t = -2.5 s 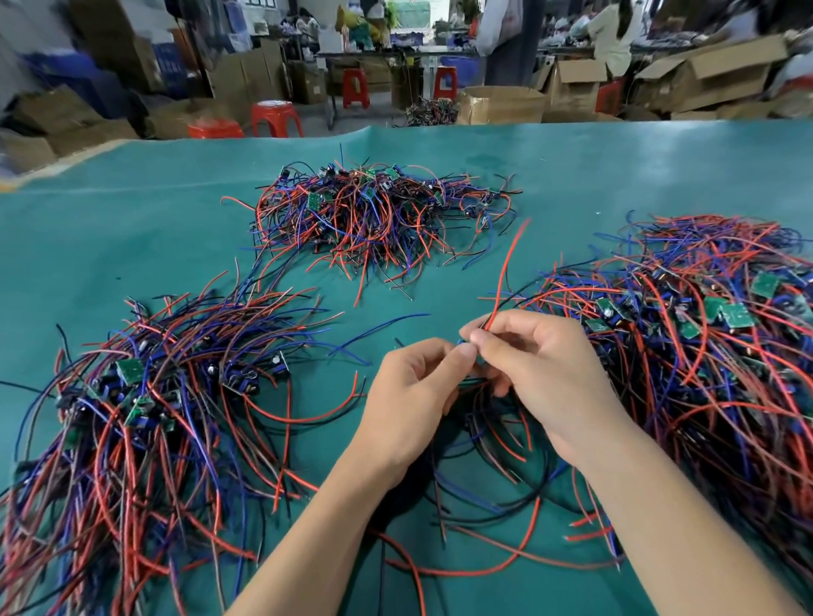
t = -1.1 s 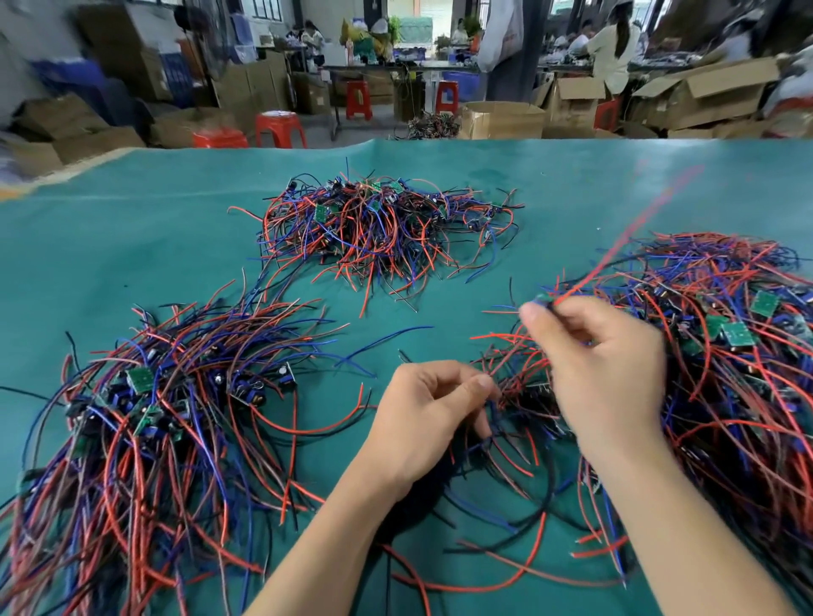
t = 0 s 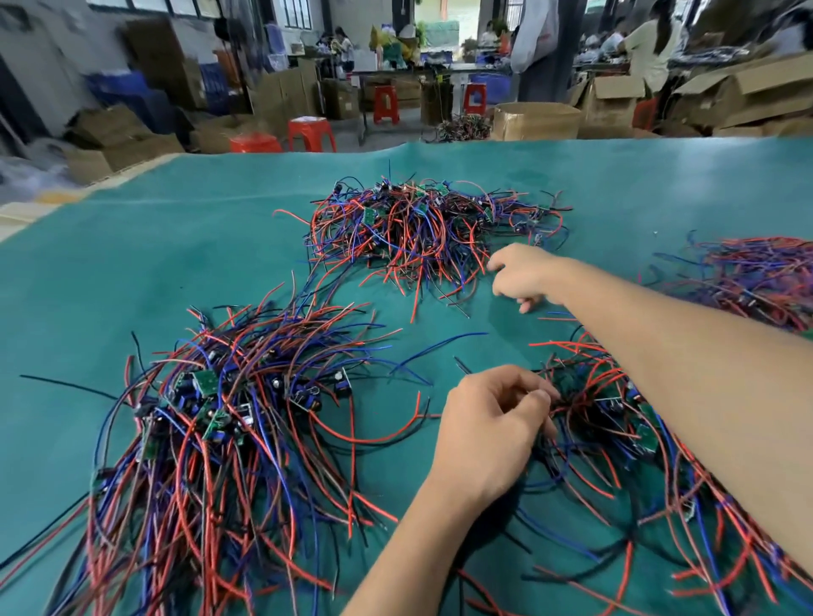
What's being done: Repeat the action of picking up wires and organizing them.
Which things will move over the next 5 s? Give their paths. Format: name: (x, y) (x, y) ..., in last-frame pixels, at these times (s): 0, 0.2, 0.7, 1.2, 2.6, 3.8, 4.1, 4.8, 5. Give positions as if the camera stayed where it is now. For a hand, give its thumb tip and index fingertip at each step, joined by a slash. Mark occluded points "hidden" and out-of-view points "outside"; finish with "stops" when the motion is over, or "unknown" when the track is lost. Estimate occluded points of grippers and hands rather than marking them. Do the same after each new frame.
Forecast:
small green circuit board with wires: (483, 254) (481, 254) (497, 313) (506, 335) (514, 353) (525, 360) (528, 375) (536, 374) (545, 379)
left hand: (543, 395)/(561, 406) (542, 396)/(561, 405) (485, 345)/(510, 358) (521, 373)/(520, 386) (529, 351)/(531, 395) (523, 372)/(533, 358) (514, 355)/(537, 370) (531, 392)/(557, 400) (555, 406)/(577, 396)
right hand: (508, 284)/(492, 278) (501, 274)/(493, 271) (545, 355)/(510, 352) (530, 362)/(528, 365) (520, 376)/(513, 401) (533, 379)/(539, 407) (520, 394)/(535, 434) (527, 390)/(520, 363) (534, 378)/(539, 373)

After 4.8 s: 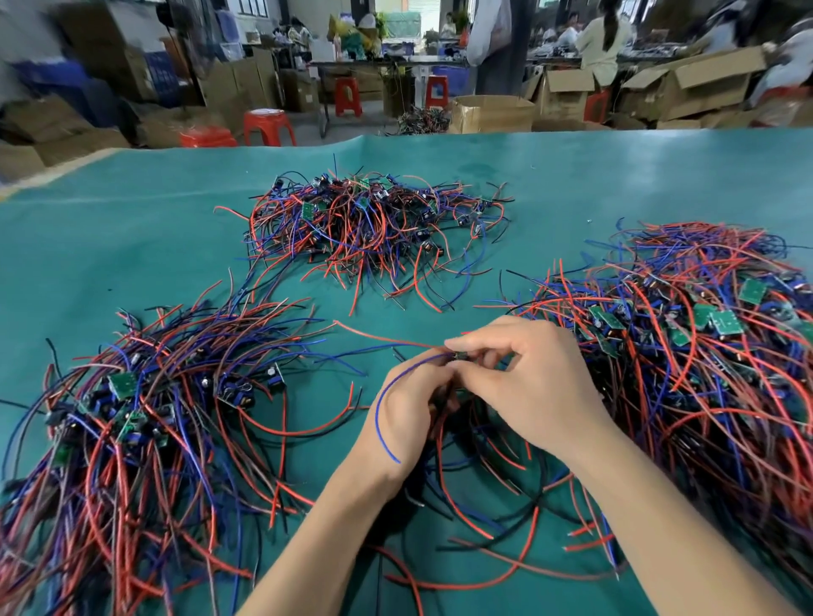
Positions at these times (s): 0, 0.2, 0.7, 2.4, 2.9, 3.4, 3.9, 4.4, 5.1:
small green circuit board with wires: (457, 357) (464, 361) (486, 356) hidden hidden hidden hidden hidden hidden
small green circuit board with wires: hidden hidden hidden hidden hidden hidden (424, 250) (409, 324) (446, 357)
left hand: (453, 374)/(477, 381) (474, 386)/(495, 375) (465, 359)/(487, 381) unknown
right hand: (451, 372)/(442, 347) (454, 360)/(459, 356) (477, 324)/(485, 338) unknown

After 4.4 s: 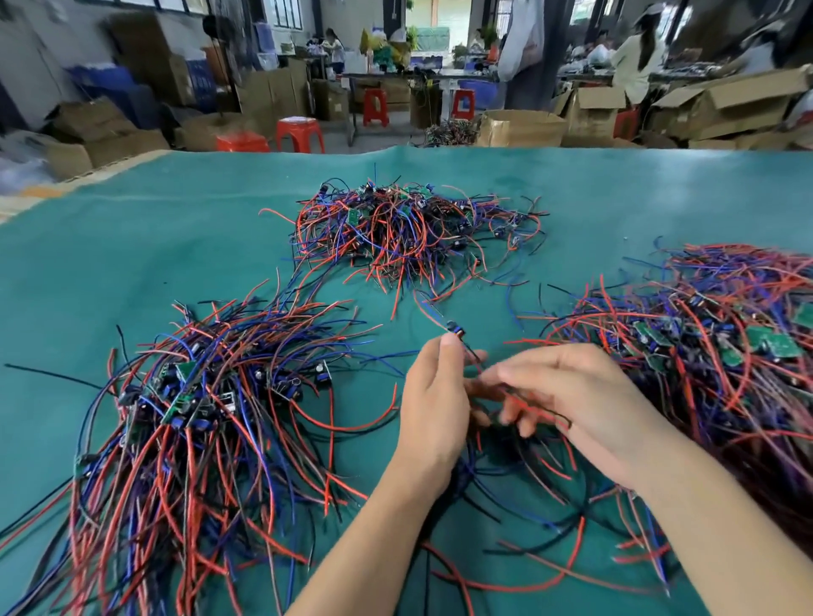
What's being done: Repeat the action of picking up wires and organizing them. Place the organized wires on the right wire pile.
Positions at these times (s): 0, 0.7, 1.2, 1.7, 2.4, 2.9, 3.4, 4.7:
small green circuit board with wires: (456, 331) (490, 365) (509, 365) (491, 363) (525, 331) (676, 247) (285, 412) (285, 412)
left hand: (449, 336)/(477, 356) (493, 364)/(512, 405) (517, 353)/(502, 415) (494, 346)/(480, 406) (498, 366)/(511, 401) (512, 386)/(528, 417) (510, 398)/(521, 404) (498, 352)/(507, 381)
right hand: (500, 383)/(486, 391) (491, 349)/(476, 361) (590, 300)/(583, 329) (611, 297)/(602, 299) (516, 340)/(561, 284) (691, 238)/(723, 220) (297, 260)/(330, 258) (511, 437)/(493, 430)

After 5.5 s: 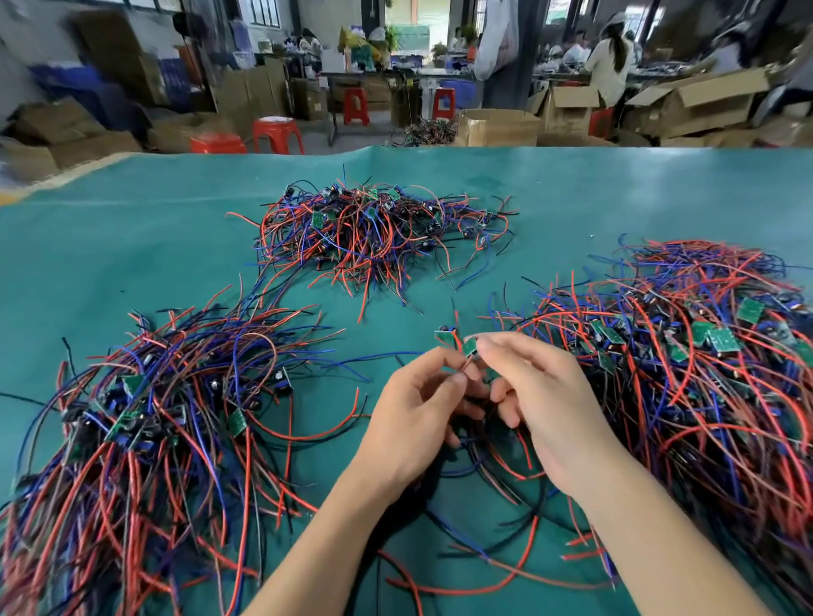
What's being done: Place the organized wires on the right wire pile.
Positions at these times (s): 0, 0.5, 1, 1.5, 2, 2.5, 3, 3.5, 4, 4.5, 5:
small green circuit board with wires: (471, 347) (478, 373) (476, 373) (473, 375) (484, 385) (466, 370) (484, 350) (304, 388) (106, 429) stops
small green circuit board with wires: (446, 335) (446, 335) (446, 335) (446, 335) (446, 335) (446, 335) (446, 335) (446, 335) (446, 335) (468, 345) (449, 349)
left hand: (458, 376)/(475, 381) (487, 374)/(490, 391) (485, 388)/(485, 392) (477, 385)/(474, 390) (487, 393)/(480, 399) (469, 382)/(471, 380) (468, 381)/(478, 398) unknown
right hand: (478, 347)/(466, 352) (466, 356)/(464, 355) (477, 372)/(483, 346) (472, 360)/(468, 355) (571, 303)/(565, 316) (473, 351)/(483, 333) (480, 352)/(477, 336) unknown

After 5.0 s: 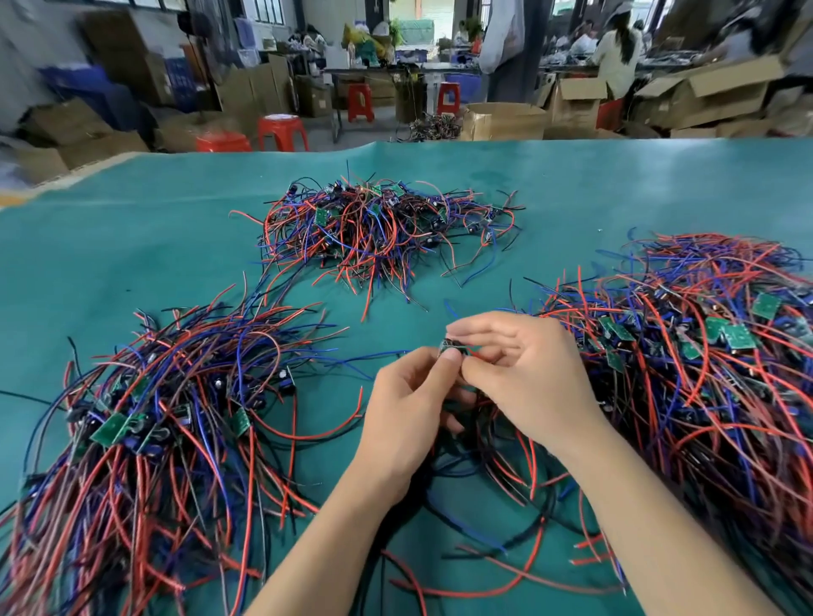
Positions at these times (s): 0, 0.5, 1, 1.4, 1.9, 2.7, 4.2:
small green circuit board with wires: (453, 348) (455, 346) (522, 272) (425, 348) (442, 353) (507, 330) (665, 292)
left hand: (454, 354)/(471, 375) (444, 351)/(461, 364) (453, 361)/(451, 365) (432, 346)/(464, 358) (452, 355)/(459, 337) (463, 353)/(481, 386) (468, 368)/(487, 402)
right hand: (464, 363)/(447, 336) (470, 348)/(474, 354) (533, 290)/(524, 290) (436, 379)/(441, 385) (449, 339)/(446, 371) (510, 305)/(510, 322) (665, 277)/(675, 273)

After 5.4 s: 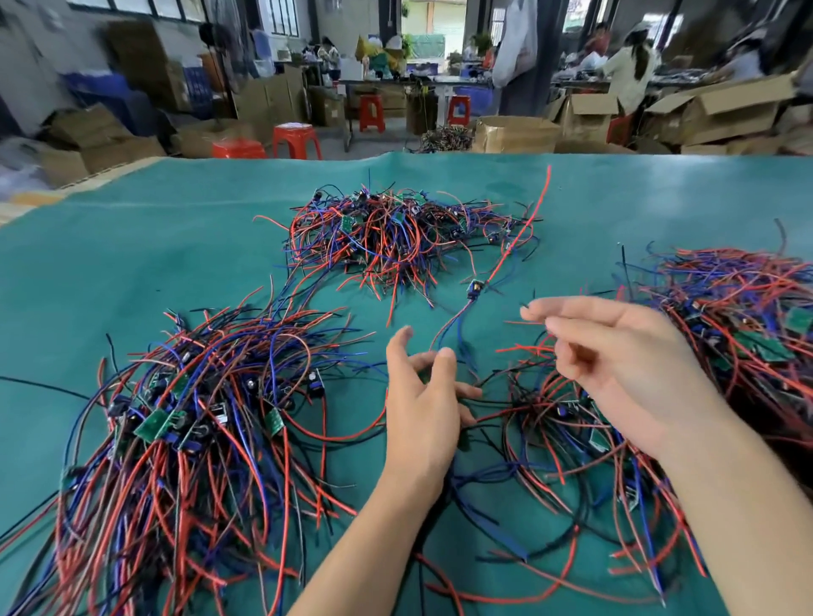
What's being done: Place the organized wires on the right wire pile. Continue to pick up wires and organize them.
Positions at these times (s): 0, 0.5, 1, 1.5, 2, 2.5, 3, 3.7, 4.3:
small green circuit board with wires: (475, 290) (444, 319) (463, 325) (534, 333) (507, 356) (506, 345) (506, 357) (523, 369) (502, 354)
left hand: (443, 350)/(415, 323) (470, 352)/(445, 309) (445, 343)/(460, 353) (478, 353)/(491, 368) (481, 340)/(492, 392) (508, 377)/(506, 354) (504, 372)/(508, 390) (513, 382)/(502, 411) (489, 376)/(501, 395)
right hand: (544, 333)/(528, 317) (524, 422)/(501, 418) (587, 299)/(596, 288) (503, 334)/(505, 317) (491, 334)/(481, 387) (499, 333)/(491, 366) (506, 331)/(477, 333) (652, 278)/(621, 291) (487, 352)/(486, 372)

